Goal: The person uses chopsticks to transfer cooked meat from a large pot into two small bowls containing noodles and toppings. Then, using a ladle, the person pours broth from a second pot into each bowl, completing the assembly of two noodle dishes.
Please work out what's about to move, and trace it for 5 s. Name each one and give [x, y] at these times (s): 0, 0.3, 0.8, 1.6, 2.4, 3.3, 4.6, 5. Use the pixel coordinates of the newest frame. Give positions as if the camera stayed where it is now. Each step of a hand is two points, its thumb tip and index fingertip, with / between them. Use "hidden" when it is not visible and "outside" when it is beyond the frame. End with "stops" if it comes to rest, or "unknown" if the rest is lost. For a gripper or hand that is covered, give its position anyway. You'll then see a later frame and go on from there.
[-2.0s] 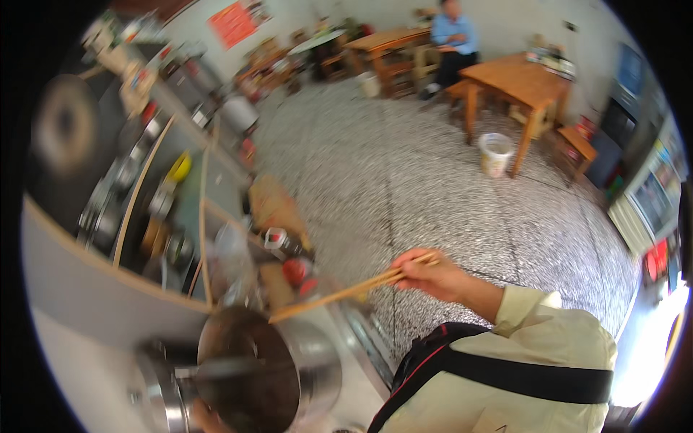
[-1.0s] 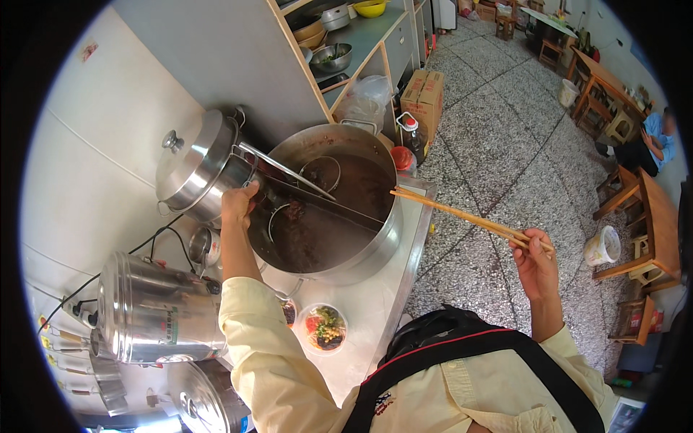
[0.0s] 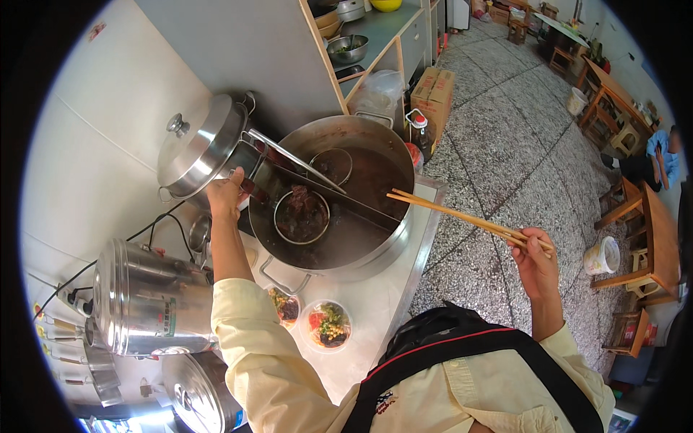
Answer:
long wooden chopsticks: [470, 219] [446, 225] [392, 217] [344, 197] [359, 216] [342, 212] [370, 219] [364, 209]
left hand: [241, 167]/[239, 181] [241, 166]/[242, 179] [237, 169]/[241, 181] [230, 173]/[235, 185] [244, 165]/[246, 178] [249, 168]/[249, 180] [252, 177]/[253, 190] [254, 178]/[254, 189]
right hand: [535, 237]/[526, 230] [504, 234]/[494, 227] [423, 225]/[416, 216] [365, 199]/[357, 193] [353, 230]/[345, 236] [341, 221]/[339, 223] [359, 223]/[354, 225] [359, 204]/[356, 205]

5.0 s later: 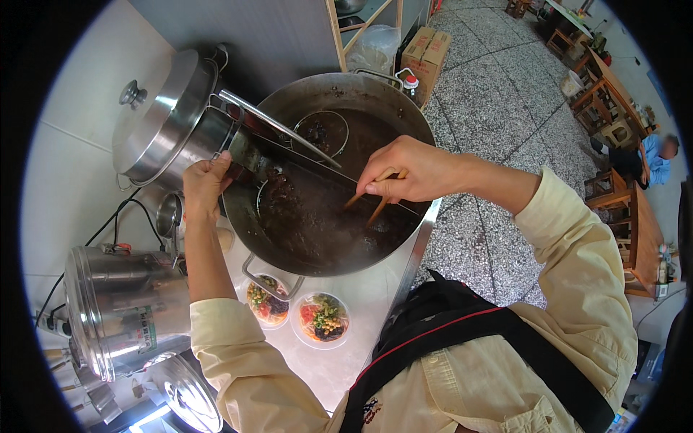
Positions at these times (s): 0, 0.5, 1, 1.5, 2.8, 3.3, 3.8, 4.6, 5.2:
long wooden chopsticks: [374, 197] [382, 198] [364, 208] [357, 203] [357, 186] [363, 174] [362, 152] [364, 142] [386, 97]
wire strainer with dark wooden handle: [275, 194] [272, 193] [271, 190] [270, 188] [262, 170] stops
left hand: [226, 151]/[227, 164] [225, 152]/[227, 167] [228, 153]/[227, 170] [230, 153]/[218, 171] [178, 203]/[175, 204] [222, 355]/[223, 353] [228, 365]/[229, 363] [219, 354]/[221, 351] [203, 283]/[197, 282]
right hand: [369, 192]/[363, 190] [383, 197]/[375, 198] [361, 218]/[353, 217] [352, 208]/[347, 206] [361, 173]/[356, 176] [367, 153]/[363, 159] [374, 118]/[367, 123] [385, 99]/[375, 105] [380, 101]/[374, 99]

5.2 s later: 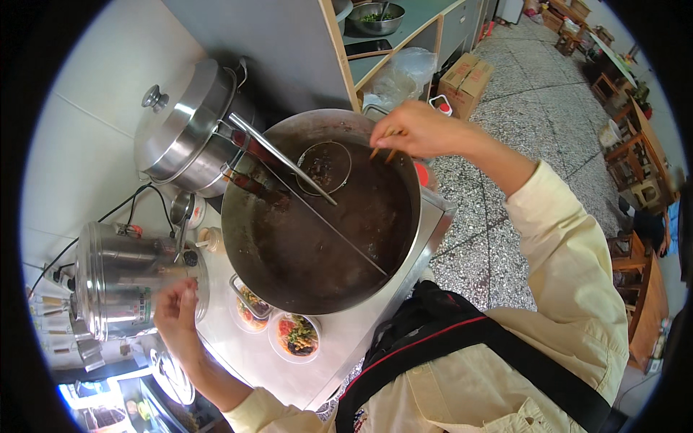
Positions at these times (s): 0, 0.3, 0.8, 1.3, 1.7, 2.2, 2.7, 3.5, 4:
long wooden chopsticks: [388, 143] [368, 170] [356, 171] [363, 173] [384, 147] [417, 118] [428, 119] [394, 123] [375, 114]
left hand: [190, 290]/[187, 287] [236, 196]/[227, 192] [262, 133]/[250, 137] [274, 118]/[275, 126] [267, 111]/[273, 122] [232, 110]/[241, 119] [208, 113]/[220, 120] [236, 122]/[245, 124] [251, 139]/[253, 143]
right hand: [380, 147]/[376, 143] [366, 175]/[364, 176] [356, 181]/[354, 181] [359, 183]/[356, 182] [381, 149]/[376, 149] [426, 110]/[415, 110] [436, 107]/[426, 105] [393, 116]/[391, 113] [377, 106]/[371, 105]

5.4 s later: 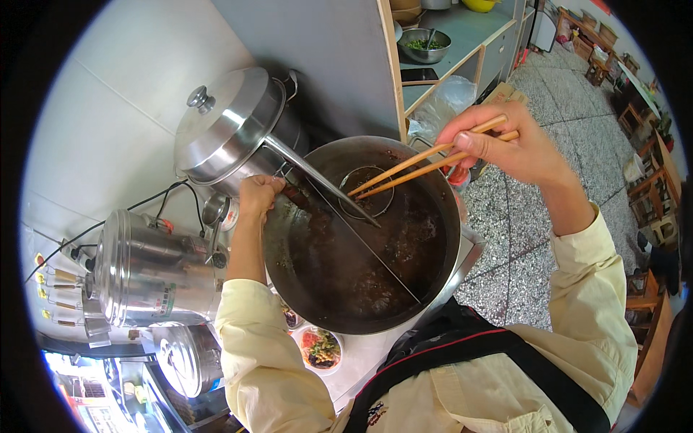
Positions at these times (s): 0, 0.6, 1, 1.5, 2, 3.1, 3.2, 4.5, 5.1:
long wooden chopsticks: [433, 159] [407, 161] [336, 169] [311, 219] hidden hidden hidden [354, 262] [353, 266]
wire strainer with dark wooden handle: [306, 205] [310, 229] [309, 250] [310, 271] [315, 277] [299, 233] [300, 233] [307, 247] [313, 251]
left hand: [285, 180]/[279, 186] [279, 191]/[271, 205] [261, 209]/[256, 223] [267, 234]/[262, 249] [273, 247]/[266, 260] [250, 185]/[249, 201] [251, 184]/[250, 200] [274, 204]/[268, 217] [286, 210]/[278, 226]
right hand: [458, 139]/[446, 141] [433, 135]/[420, 137] [333, 155]/[331, 156] [296, 219]/[296, 222] [297, 214]/[296, 215] [356, 276]/[346, 281] [354, 276]/[347, 282] [348, 268]/[348, 272] [347, 271]/[348, 276]

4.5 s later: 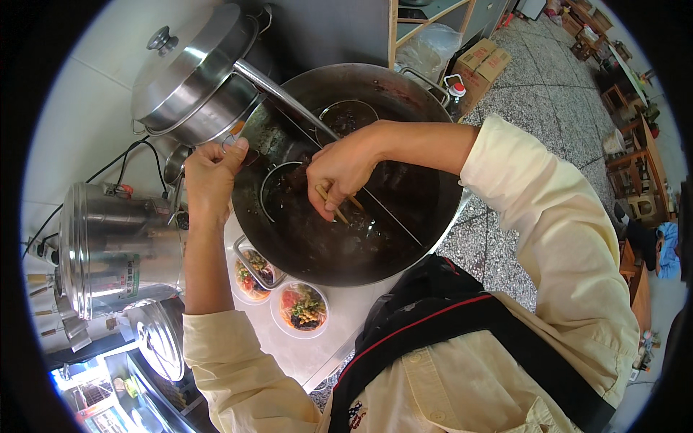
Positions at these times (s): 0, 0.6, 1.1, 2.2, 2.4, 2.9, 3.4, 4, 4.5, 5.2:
long wooden chopsticks: [338, 204] [337, 208] [344, 206] [361, 186] [359, 177] [339, 154] [394, 203] [394, 199] [404, 179] [401, 138]
wire strainer with dark wooden handle: [284, 188] [291, 192] [293, 194] [320, 206] [323, 207] [324, 212] [323, 212] [305, 204] [297, 199] [282, 162]
left hand: [243, 141]/[236, 158] [257, 148]/[248, 167] [259, 152]/[252, 167] [284, 169]/[270, 188] [283, 171]/[268, 191] [279, 163]/[270, 181] [268, 160]/[268, 176] [239, 149]/[242, 167] [239, 145]/[243, 159] [264, 124]/[260, 129]
right hand: [332, 210]/[331, 216] [332, 214]/[332, 220] [333, 217]/[332, 223] [342, 170]/[340, 177] [340, 155]/[337, 162] [331, 111]/[325, 119] [383, 199]/[380, 204] [382, 189]/[384, 192] [409, 139]/[407, 147] [439, 86]/[433, 95]

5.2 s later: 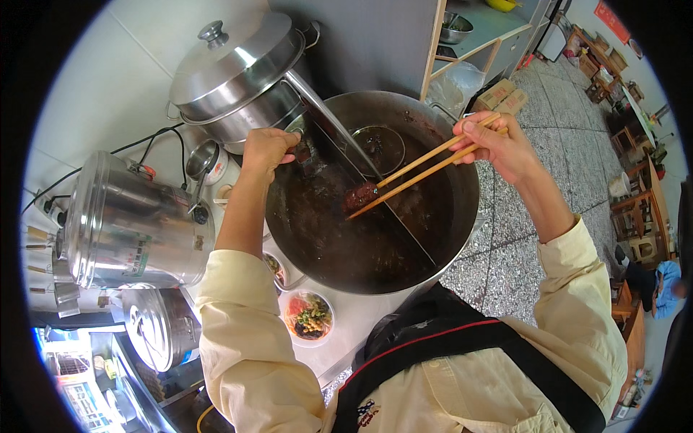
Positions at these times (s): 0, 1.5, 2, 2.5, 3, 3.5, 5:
long wooden chopsticks: [427, 166] [427, 157] [416, 156] [432, 165] [436, 181] [441, 210] [422, 306]
wire strainer with dark wooden handle: [314, 173] [311, 150] stops
small plastic bowl of noodles and toppings: [307, 317] [307, 317] [307, 317] [304, 311] [342, 313] [350, 317] [348, 338]
left hand: [299, 134]/[294, 139] [171, 198]/[173, 191] [288, 345]/[289, 341] [301, 325]/[299, 324] [328, 319]/[323, 321] [318, 316]/[320, 313] [279, 348]/[288, 343]
right hand: [465, 123]/[459, 131] [478, 120]/[465, 124] [477, 114]/[461, 116] [492, 131]/[475, 130] [497, 151]/[483, 147] [535, 182]/[511, 171] [444, 289]/[437, 283]

